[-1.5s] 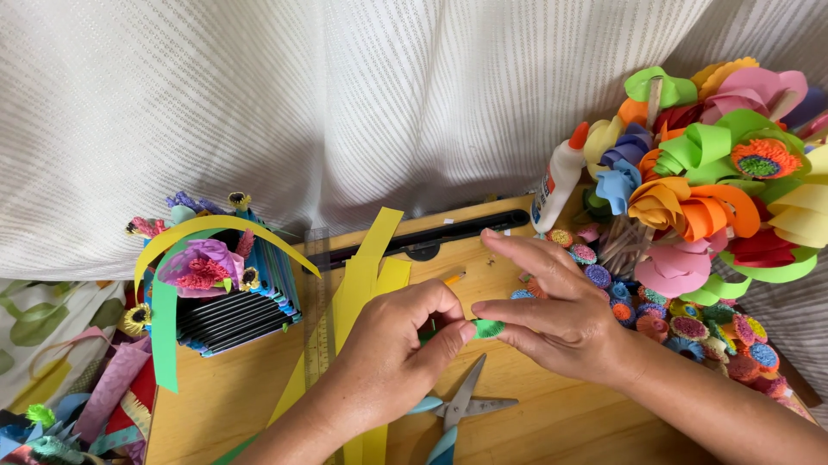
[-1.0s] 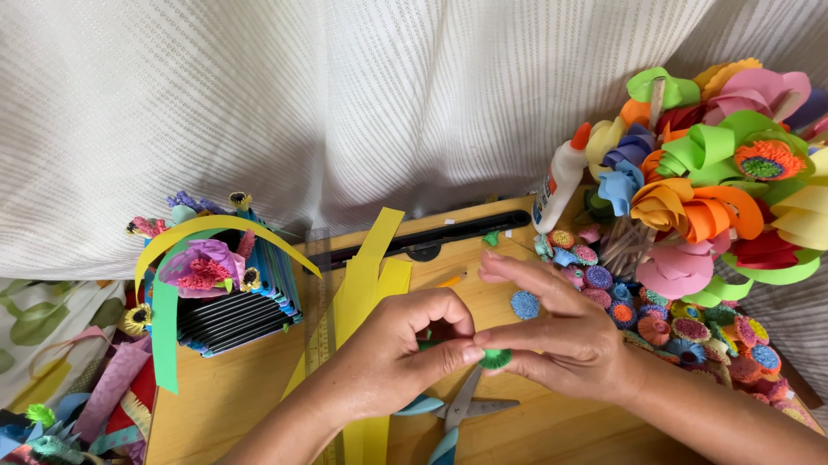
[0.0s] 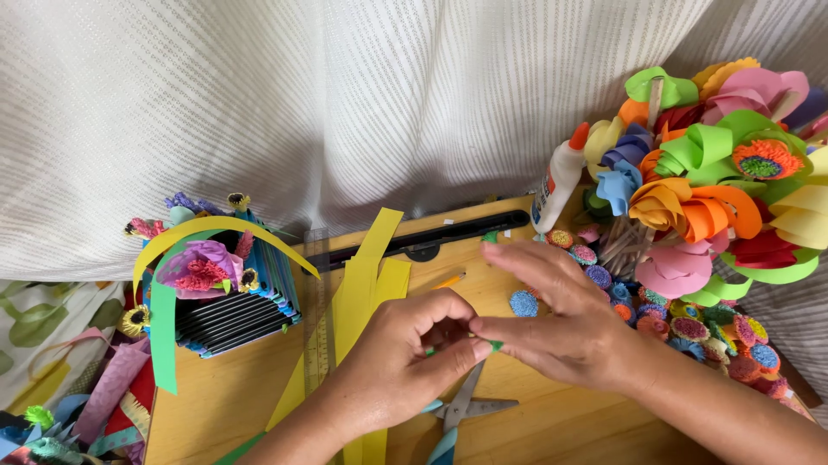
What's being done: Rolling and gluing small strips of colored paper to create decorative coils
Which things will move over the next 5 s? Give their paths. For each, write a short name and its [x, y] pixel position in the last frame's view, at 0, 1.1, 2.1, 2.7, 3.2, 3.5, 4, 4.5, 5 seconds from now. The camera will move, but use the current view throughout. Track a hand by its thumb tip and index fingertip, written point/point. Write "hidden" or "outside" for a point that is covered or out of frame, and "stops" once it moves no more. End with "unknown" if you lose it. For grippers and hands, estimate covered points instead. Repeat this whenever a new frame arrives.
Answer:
green fringed paper coil: [494, 345] [494, 363] [490, 342] [501, 345] [491, 332] [487, 329] [492, 346] stops
left hand: [486, 345]/[478, 340] [482, 354]/[489, 333] [474, 331]/[462, 336] [499, 344]/[480, 343] [492, 339]/[481, 320] [479, 327]/[465, 332] [480, 338]/[465, 344] [482, 345]/[495, 341] [482, 335]/[480, 331]
right hand: [500, 342]/[474, 325] [498, 363]/[479, 345] [484, 343]/[466, 319] [486, 348]/[465, 322] [499, 340]/[479, 316] [495, 333]/[480, 312] [494, 352]/[479, 327] [495, 357]/[487, 306] [497, 336]/[475, 315]

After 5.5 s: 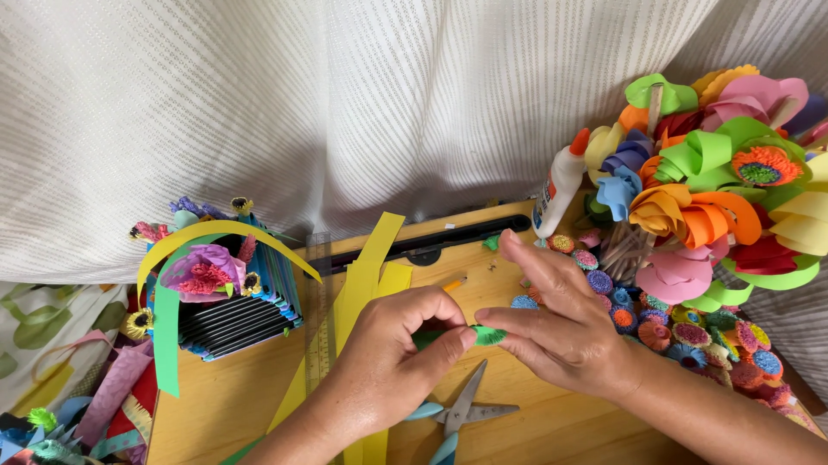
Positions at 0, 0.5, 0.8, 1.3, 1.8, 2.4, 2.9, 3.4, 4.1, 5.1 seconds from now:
green fringed paper coil: [488, 336] [491, 364] [493, 369] [495, 351] [491, 332] [492, 348] [494, 368] [489, 351] [487, 334] [497, 352]
left hand: [473, 331]/[461, 344] [482, 352]/[478, 343] [480, 361]/[486, 358] [488, 340]/[479, 335] [482, 335]/[471, 336] [477, 341]/[458, 353] [485, 356]/[496, 353] [486, 343]/[483, 335] [472, 330]/[459, 340] [490, 348]/[494, 340]
right hand: [494, 339]/[480, 316] [505, 368]/[477, 343] [500, 369]/[481, 343] [495, 335]/[476, 319] [499, 329]/[482, 307] [502, 345]/[482, 326] [503, 360]/[481, 350] [491, 344]/[475, 323] [498, 336]/[479, 312] [507, 359]/[485, 328]

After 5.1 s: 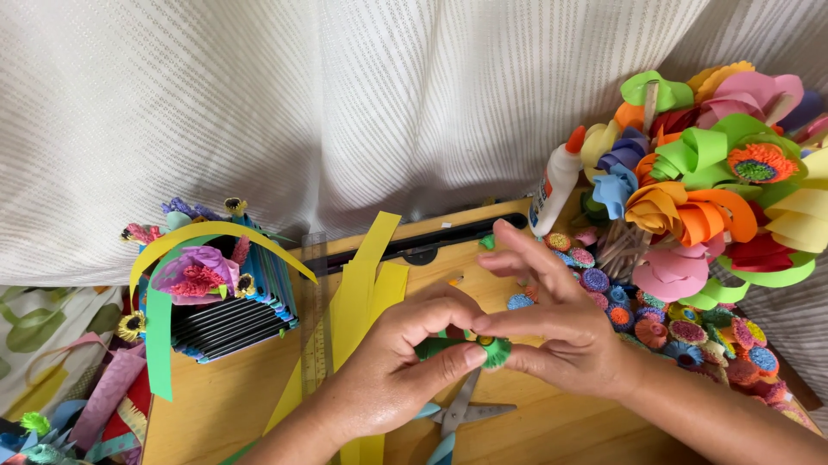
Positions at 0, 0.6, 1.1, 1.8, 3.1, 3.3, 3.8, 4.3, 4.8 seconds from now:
green fringed paper coil: [493, 351] [485, 333] [479, 340] [493, 356] [480, 338] [485, 352] [487, 360] [484, 348] [478, 333]
left hand: [485, 348]/[489, 340] [472, 335]/[468, 325] [459, 333]/[448, 344] [480, 350]/[505, 343] [466, 336]/[453, 345] [471, 342]/[460, 348] [477, 358]/[495, 345] [479, 339]/[472, 332] [466, 336]/[462, 340]
right hand: [503, 359]/[481, 328] [494, 329]/[475, 308] [496, 339]/[474, 321] [498, 362]/[484, 307] [488, 343]/[474, 321] [488, 355]/[474, 333] [494, 367]/[483, 321] [483, 330]/[466, 319] [493, 327]/[473, 313]

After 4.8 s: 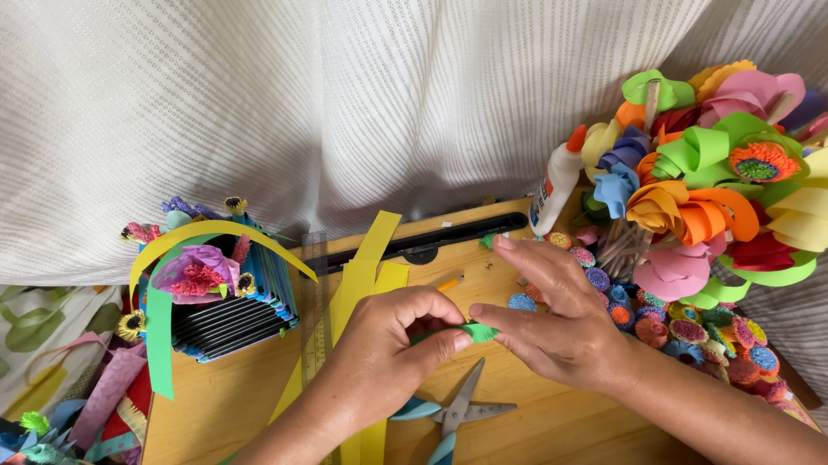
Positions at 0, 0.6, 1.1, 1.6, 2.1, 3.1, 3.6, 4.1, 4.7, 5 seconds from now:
green fringed paper coil: [480, 332] [484, 347] [488, 345] [483, 327] [481, 338] [486, 345] [487, 329] [494, 361] [493, 350] [491, 337]
left hand: [468, 335]/[464, 339] [470, 335]/[461, 342] [481, 342]/[491, 327] [473, 333]/[471, 321] [466, 330]/[458, 338] [480, 336]/[477, 332] [472, 326]/[460, 338] [484, 351]/[495, 345] [485, 342]/[482, 334] [476, 333]/[461, 339]
right hand: [496, 326]/[475, 312] [498, 345]/[472, 328] [492, 344]/[479, 313] [492, 331]/[477, 305] [490, 339]/[476, 318] [487, 335]/[470, 317] [495, 329]/[477, 311] [502, 358]/[480, 339] [497, 343]/[476, 326] [497, 338]/[481, 316]

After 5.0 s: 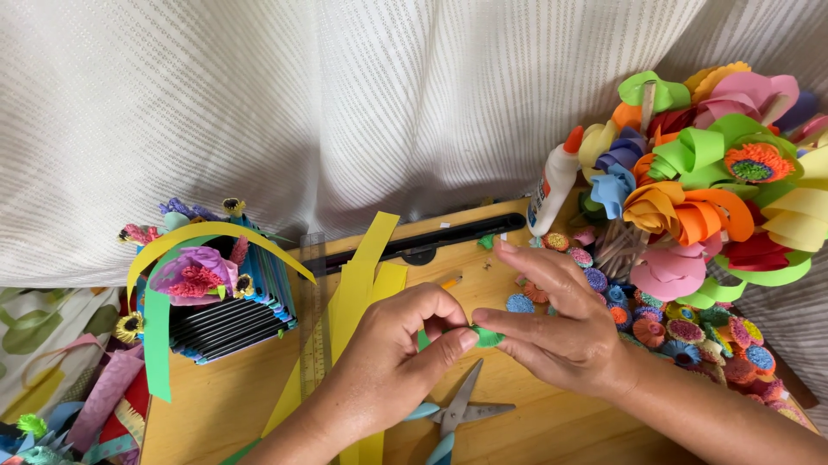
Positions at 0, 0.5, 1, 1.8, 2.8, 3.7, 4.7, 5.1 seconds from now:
green fringed paper coil: [488, 337] [488, 354] [494, 363] [485, 342] [486, 345] [477, 351] [471, 324] [443, 343]
left hand: [473, 334]/[459, 339] [478, 344]/[464, 346] [486, 356]/[485, 349] [479, 336]/[480, 328] [478, 343]/[483, 329] [472, 342]/[466, 332] [445, 296]/[447, 295] [460, 278]/[471, 249]
right hand: [494, 338]/[478, 317] [495, 357]/[478, 334] [502, 364]/[485, 337] [494, 347]/[492, 338] [505, 359]/[499, 354] [487, 352]/[480, 343] [478, 335]/[475, 311] [444, 351]/[444, 332]

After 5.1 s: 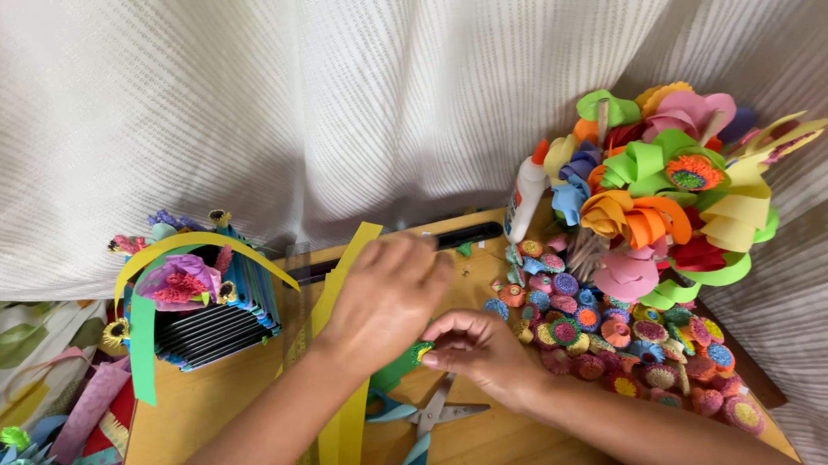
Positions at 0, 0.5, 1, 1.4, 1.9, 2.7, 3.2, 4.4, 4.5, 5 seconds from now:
green fringed paper coil: [422, 351] [421, 364] [419, 365] [418, 356] [445, 334] [457, 339] [471, 334] [465, 338] stops
white glue bottle with orange cap: [527, 196] [531, 188] [503, 192] [430, 188] [322, 221] [338, 237] [340, 262] [344, 270] [344, 270] [343, 279]
left hand: [434, 287]/[444, 259] [524, 240]/[537, 234] [504, 214]/[516, 204] [407, 192]/[417, 171] [352, 260]/[345, 228] [377, 281]/[380, 250] [386, 314]/[390, 272] [393, 323]/[387, 283] [393, 321]/[388, 284] [399, 332]/[405, 287]
right hand: [423, 360]/[423, 341] [415, 372]/[416, 356] [413, 373]/[416, 358] [418, 366]/[416, 348] [453, 347]/[458, 323] [470, 351]/[464, 323] [481, 340]/[457, 312] stops

